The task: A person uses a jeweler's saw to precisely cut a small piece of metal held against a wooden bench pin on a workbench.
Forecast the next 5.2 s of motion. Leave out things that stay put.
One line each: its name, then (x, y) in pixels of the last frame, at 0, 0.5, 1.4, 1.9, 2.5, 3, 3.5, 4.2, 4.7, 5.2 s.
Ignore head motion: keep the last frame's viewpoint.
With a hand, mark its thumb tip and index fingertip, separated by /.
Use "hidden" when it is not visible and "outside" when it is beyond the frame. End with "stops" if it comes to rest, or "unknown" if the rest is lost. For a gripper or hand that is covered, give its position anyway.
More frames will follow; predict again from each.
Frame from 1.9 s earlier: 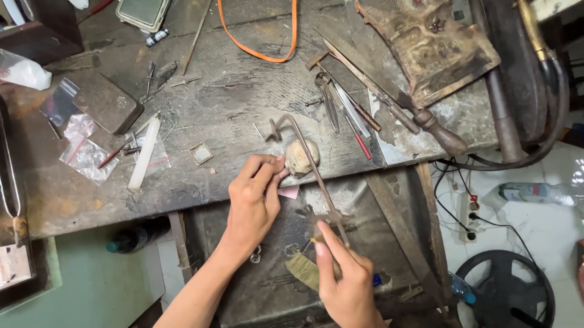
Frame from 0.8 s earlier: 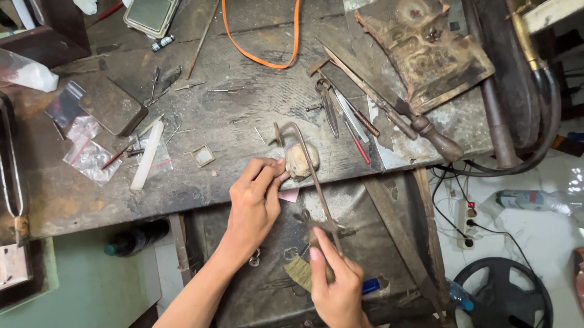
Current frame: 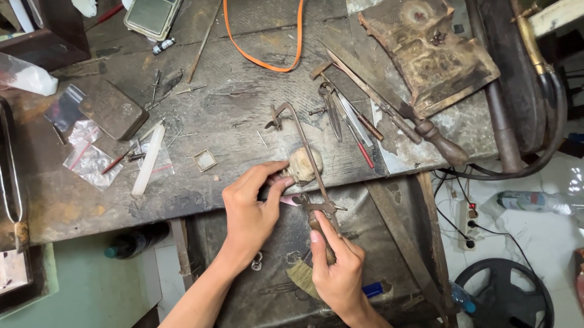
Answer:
jeweler's saw: (312, 161) (309, 159) (312, 165) (310, 155) (320, 179) (317, 172) (311, 160) (310, 161) (309, 160) (320, 175)
left hand: (288, 176)/(288, 166) (285, 176)/(289, 176) (282, 177)/(289, 175) (281, 179)/(288, 178) (279, 177)/(288, 176) (282, 177)/(289, 178) (283, 178)/(287, 181) (281, 177)/(286, 184) stops
right hand: (314, 235)/(319, 214) (311, 231)/(316, 210) (314, 238)/(317, 215) (312, 231)/(313, 207) (323, 258)/(326, 234) (317, 245)/(319, 220) (312, 236)/(314, 212) (314, 237)/(317, 215) (314, 239)/(316, 215) (320, 252)/(323, 227)

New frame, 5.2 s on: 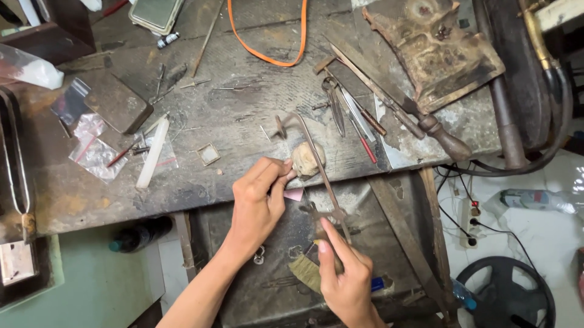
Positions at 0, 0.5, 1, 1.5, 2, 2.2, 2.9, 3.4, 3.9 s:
jeweler's saw: (322, 170) (315, 156) (317, 167) (323, 172) (314, 156) (313, 157) (317, 163) (313, 156) (314, 153)
right hand: (322, 246)/(325, 222) (318, 233)/(320, 208) (318, 244)/(321, 220) (321, 247)/(324, 223) (315, 232)/(317, 207) (317, 236)/(320, 211) (319, 238)/(323, 213) (315, 234)/(319, 209) (317, 232)/(319, 207)

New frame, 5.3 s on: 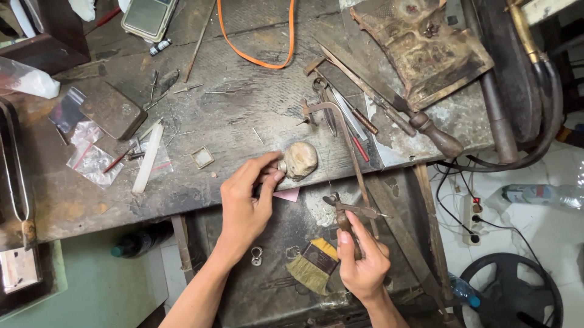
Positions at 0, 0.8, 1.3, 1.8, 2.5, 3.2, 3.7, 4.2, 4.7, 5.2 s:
jeweler's saw: (352, 159) (353, 159) (349, 160) (343, 166) (292, 198) (322, 185) (341, 170) (327, 168) (309, 161) (308, 159)
small silver ring: (281, 168) (273, 168) (268, 162) (268, 162) (268, 162) (268, 162) (284, 166) stops
white wax stick: (148, 158) (148, 158) (148, 158) (148, 157) (277, 222) (158, 161) stops
left hand: (278, 172)/(280, 157) (268, 177)/(264, 154) (274, 204)/(271, 189) (150, 168)/(132, 156) (263, 229)/(277, 217) (173, 173)/(151, 165) (285, 172)/(286, 163) (280, 169)/(282, 157) (281, 171)/(282, 166) (280, 169)/(282, 166)
right hand: (342, 236)/(349, 216) (344, 236)/(351, 216) (343, 238)/(349, 218) (339, 240)/(344, 221) (315, 256)/(322, 238) (331, 248)/(338, 234) (339, 246)/(351, 226) (325, 248)/(333, 225) (315, 238)/(317, 216) (312, 234)/(313, 213)

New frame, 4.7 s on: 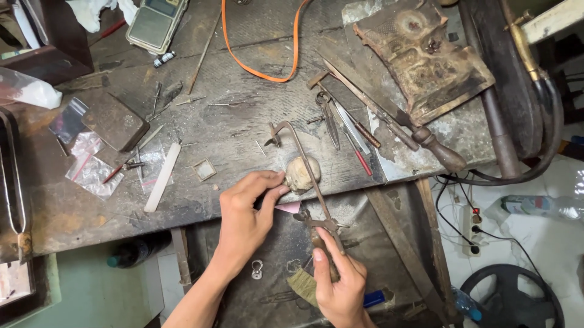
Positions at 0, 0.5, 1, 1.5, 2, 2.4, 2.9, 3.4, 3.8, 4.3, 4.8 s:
jeweler's saw: (311, 175) (311, 173) (312, 176) (314, 188) (317, 194) (317, 183) (313, 171) (309, 167) (305, 157) (311, 170) (309, 165)
left hand: (284, 186)/(285, 180) (283, 184)/(285, 181) (283, 183)/(283, 184) (282, 183)/(282, 183) (283, 182)/(282, 184) (284, 184)/(278, 191) (281, 183)/(285, 181) (277, 186)/(282, 188) stops
right hand: (317, 254)/(319, 231) (314, 250)/(315, 228) (311, 254)/(312, 231) (307, 262)/(311, 239) (310, 273)/(315, 251) (312, 264)/(315, 239) (313, 251)/(314, 226) (314, 248)/(317, 224) (313, 237)/(311, 212) (318, 250)/(318, 225) (315, 247)/(316, 221)

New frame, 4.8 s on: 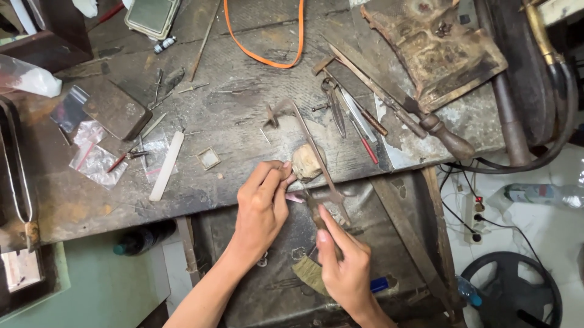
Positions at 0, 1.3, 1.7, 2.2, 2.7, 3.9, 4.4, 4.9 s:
jeweler's saw: (315, 153) (318, 154) (319, 154) (326, 176) (332, 179) (358, 153) (355, 153) (344, 155)
left hand: (285, 174)/(289, 178) (286, 174)/(288, 183) (286, 175)/(288, 180) (286, 174)/(288, 181) (286, 173)/(287, 181) (286, 171)/(293, 162) stops
right hand: (322, 235)/(322, 210) (322, 236)/(322, 211) (320, 237)/(320, 212) (323, 256)/(323, 231) (327, 259)/(329, 234) (347, 245)/(351, 220) (344, 243)/(348, 219) (339, 243)/(343, 219)

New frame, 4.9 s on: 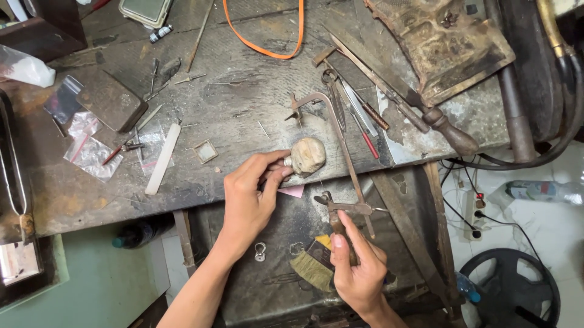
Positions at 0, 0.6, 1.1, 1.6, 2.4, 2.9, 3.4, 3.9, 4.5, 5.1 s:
jeweler's saw: (343, 149) (319, 148) (318, 149) (324, 145) (322, 165) (315, 145) (319, 158) (348, 141) (348, 147) (331, 174)
left hand: (286, 168)/(289, 155) (287, 168)/(290, 164) (284, 166)/(289, 165) (286, 167)/(288, 167) (284, 166)/(289, 164) (284, 165)/(287, 168) (285, 166)/(284, 175) (290, 168)/(285, 172) (277, 166)/(285, 158) (293, 168)/(287, 163)
right hand: (338, 239)/(341, 214) (318, 234)/(322, 210) (314, 232)/(322, 209) (319, 229)/(324, 208) (318, 245)/(323, 223) (314, 229)/(317, 206) (321, 241)/(324, 216) (338, 236)/(343, 210) (340, 238)/(347, 215) (333, 256)/(325, 250)

